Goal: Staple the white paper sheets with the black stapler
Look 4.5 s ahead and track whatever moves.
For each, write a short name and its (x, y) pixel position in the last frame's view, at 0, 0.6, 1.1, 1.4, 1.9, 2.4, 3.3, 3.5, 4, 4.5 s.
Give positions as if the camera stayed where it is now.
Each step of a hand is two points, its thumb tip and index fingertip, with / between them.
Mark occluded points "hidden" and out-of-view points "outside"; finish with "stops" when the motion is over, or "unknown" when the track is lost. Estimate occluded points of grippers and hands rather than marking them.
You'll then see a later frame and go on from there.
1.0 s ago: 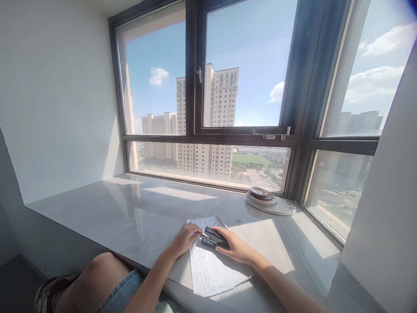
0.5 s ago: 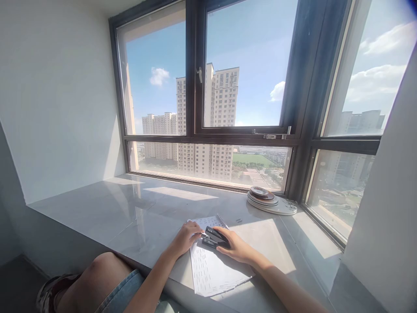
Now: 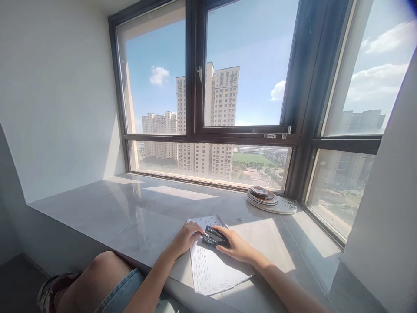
left hand: (200, 233)/(204, 235) (200, 234)/(204, 234) (201, 235)/(205, 234) (200, 233)/(202, 235) (198, 228)/(200, 231) (199, 231)/(202, 231) (198, 235)/(201, 232) (198, 238)/(202, 236) (200, 241)/(205, 236) (199, 245)/(206, 233)

